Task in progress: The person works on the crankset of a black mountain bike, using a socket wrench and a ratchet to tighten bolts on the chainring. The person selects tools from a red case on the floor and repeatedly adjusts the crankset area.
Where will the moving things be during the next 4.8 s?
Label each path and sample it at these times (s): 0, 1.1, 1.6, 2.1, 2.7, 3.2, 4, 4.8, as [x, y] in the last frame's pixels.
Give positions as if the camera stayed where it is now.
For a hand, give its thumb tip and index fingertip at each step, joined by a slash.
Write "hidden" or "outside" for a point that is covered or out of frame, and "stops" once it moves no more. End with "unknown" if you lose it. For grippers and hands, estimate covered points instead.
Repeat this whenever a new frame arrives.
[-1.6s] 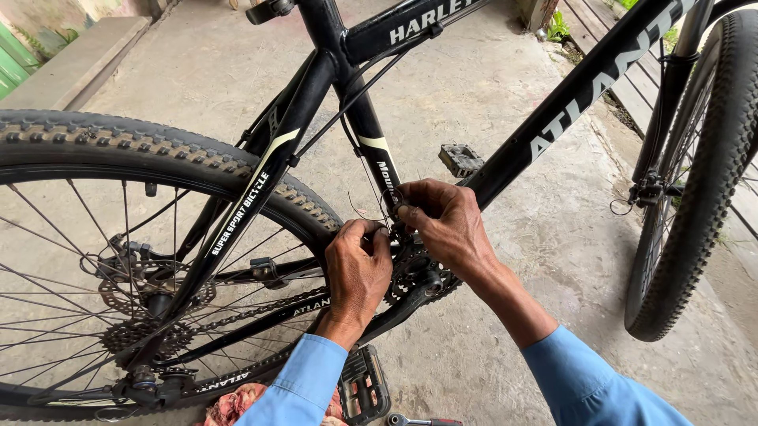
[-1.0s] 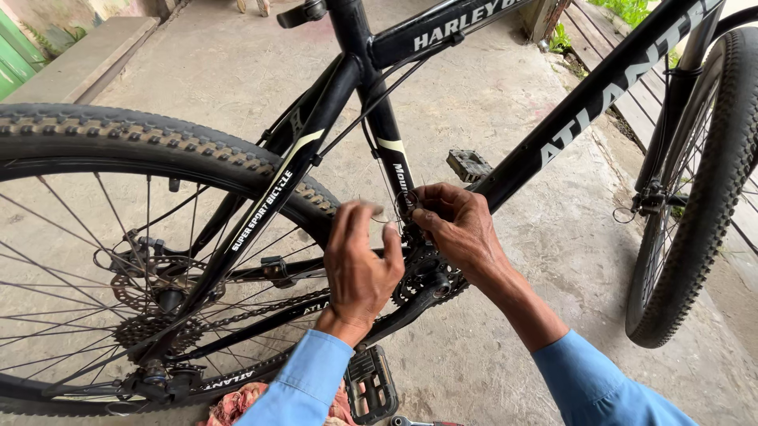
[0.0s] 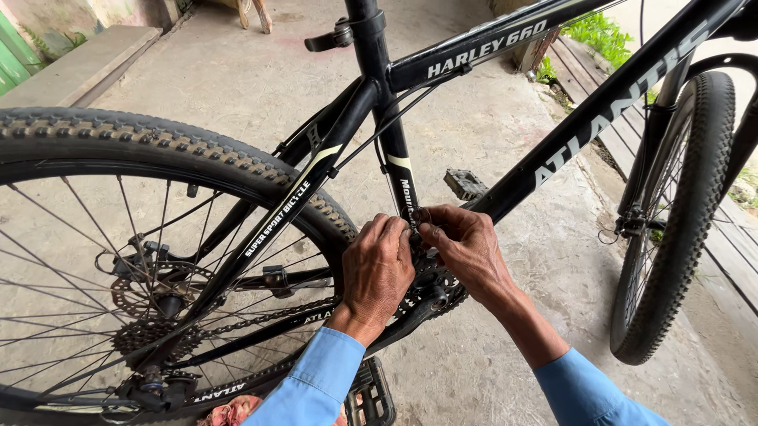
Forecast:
thin metal gear cable: [411, 227] [410, 222] [411, 217] [419, 223] [416, 224] [400, 233] [375, 231] [406, 261]
left hand: [407, 234]/[404, 229] [404, 222]/[410, 221] [404, 224]/[415, 228] [403, 230]/[415, 225] [400, 234]/[404, 226] [386, 252]/[384, 251] [377, 248]/[387, 260] [392, 261]/[367, 234]
right hand: [424, 227]/[418, 218] [423, 227]/[429, 222] [422, 217]/[428, 223] [443, 213]/[443, 215] [436, 220]/[437, 221] [429, 232]/[434, 233] [429, 240]/[431, 239] [421, 270]/[429, 280]

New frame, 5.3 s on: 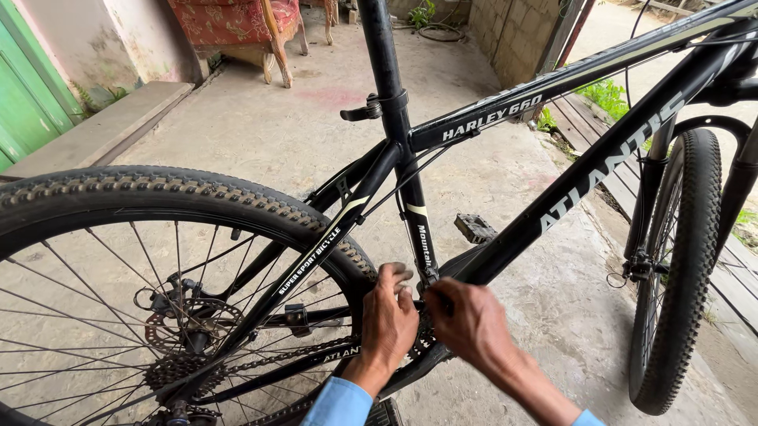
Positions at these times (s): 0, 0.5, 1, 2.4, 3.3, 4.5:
left hand: [407, 290]/[406, 270] [412, 270]/[412, 271] [402, 282]/[402, 280] [403, 263]/[402, 262] [408, 294]/[410, 275] [405, 298]/[415, 276]
right hand: [435, 297]/[431, 295] [430, 266]/[427, 258] [450, 263]/[449, 265] [443, 270]/[440, 271] [441, 257]/[435, 249] [440, 270]/[428, 259]

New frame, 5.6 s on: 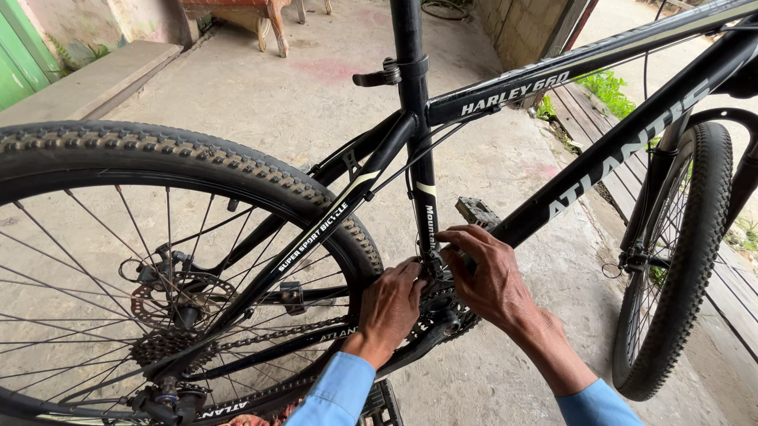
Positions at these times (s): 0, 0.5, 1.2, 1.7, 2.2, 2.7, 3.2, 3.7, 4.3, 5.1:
thin metal gear cable: [424, 251] [422, 252] [416, 253] [420, 256] [418, 261] [421, 254] [420, 251] [417, 264] stops
left hand: [421, 281]/[420, 272] [417, 276]/[418, 267] [423, 278]/[420, 271] [425, 278]/[419, 275] [426, 280]/[420, 283] [428, 262]/[423, 264] [426, 259]/[421, 267] [408, 253]/[408, 264] [419, 282]/[414, 267] [417, 305]/[409, 280]
right hand: [448, 252]/[436, 235] [444, 258]/[437, 240] [448, 286]/[451, 267] [448, 282]/[452, 264] [449, 281]/[453, 265] [446, 284]/[453, 267] [423, 314]/[433, 283] [454, 289]/[465, 259] [455, 274]/[461, 249] [456, 304]/[449, 263]

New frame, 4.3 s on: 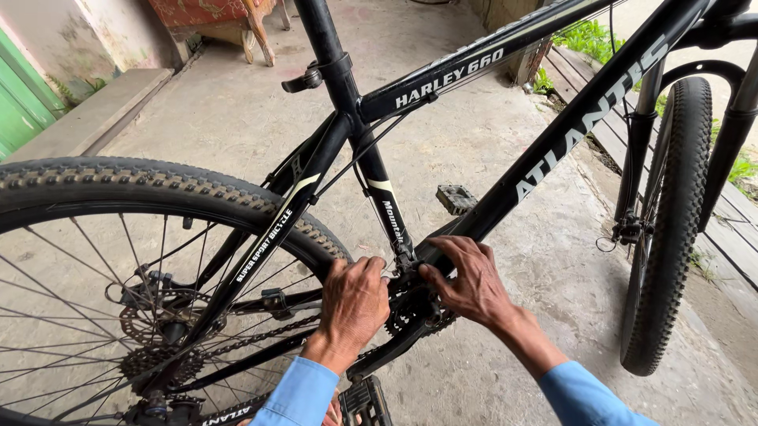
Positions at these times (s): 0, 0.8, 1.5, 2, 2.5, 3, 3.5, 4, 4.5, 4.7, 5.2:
thin metal gear cable: [388, 270] [390, 265] [390, 263] [395, 266] [399, 265] [402, 265] [399, 255] [405, 254] [403, 252] [404, 253] [384, 247]
left hand: [388, 280]/[382, 265] [390, 303]/[382, 278] [406, 300]/[386, 274] [401, 274]/[391, 284] [395, 265]/[396, 283] [401, 268]/[406, 276] [392, 255]/[394, 280] [399, 253]/[396, 277] [397, 252]/[390, 282] [397, 256]/[393, 284] [377, 249]/[382, 265]
right hand: [421, 269]/[429, 243] [425, 299]/[415, 259] [408, 287]/[417, 259] [411, 274]/[427, 252] [410, 275]/[421, 277] [406, 273]/[419, 278] [405, 272]/[419, 278] [410, 270]/[426, 282] [412, 277]/[428, 282] [413, 276]/[426, 281] [411, 274]/[418, 273]

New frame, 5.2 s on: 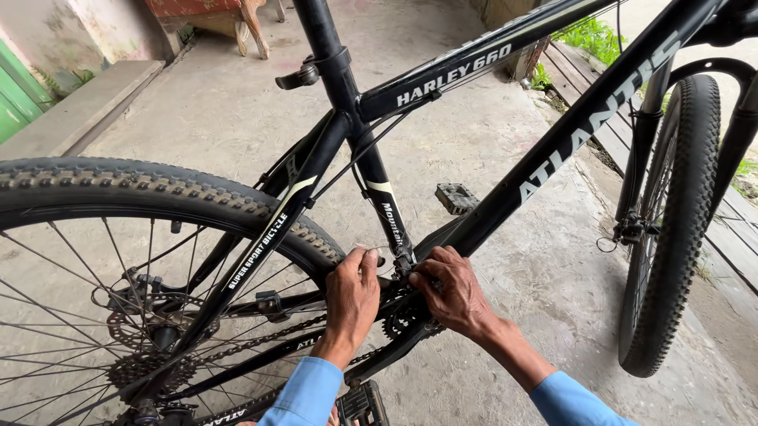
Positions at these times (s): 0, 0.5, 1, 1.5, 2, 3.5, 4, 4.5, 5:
left hand: [377, 250]/[381, 266] [372, 257]/[370, 249] [410, 300]/[396, 287] [414, 298]/[396, 279] [414, 291]/[403, 283] [408, 308]/[391, 288] [399, 301]/[391, 288] [404, 300]/[392, 284] [398, 274]/[390, 266]
right hand: [412, 276]/[419, 275] [413, 274]/[417, 272] [429, 297]/[422, 257] [416, 294]/[419, 265] [415, 292]/[422, 274] [414, 291]/[419, 273] stops

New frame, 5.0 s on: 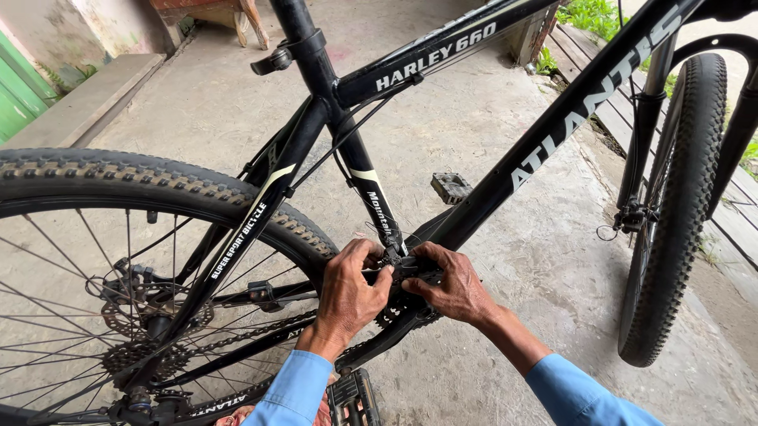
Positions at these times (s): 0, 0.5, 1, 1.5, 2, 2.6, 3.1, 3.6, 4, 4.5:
left hand: [388, 266]/[379, 259] [377, 267]/[378, 262] [385, 287]/[379, 284] [386, 302]/[378, 288] [388, 299]/[382, 285] [389, 301]/[382, 284] [385, 304]/[378, 285] [377, 302]/[379, 291] [379, 301]/[379, 288] [393, 292]/[377, 269]

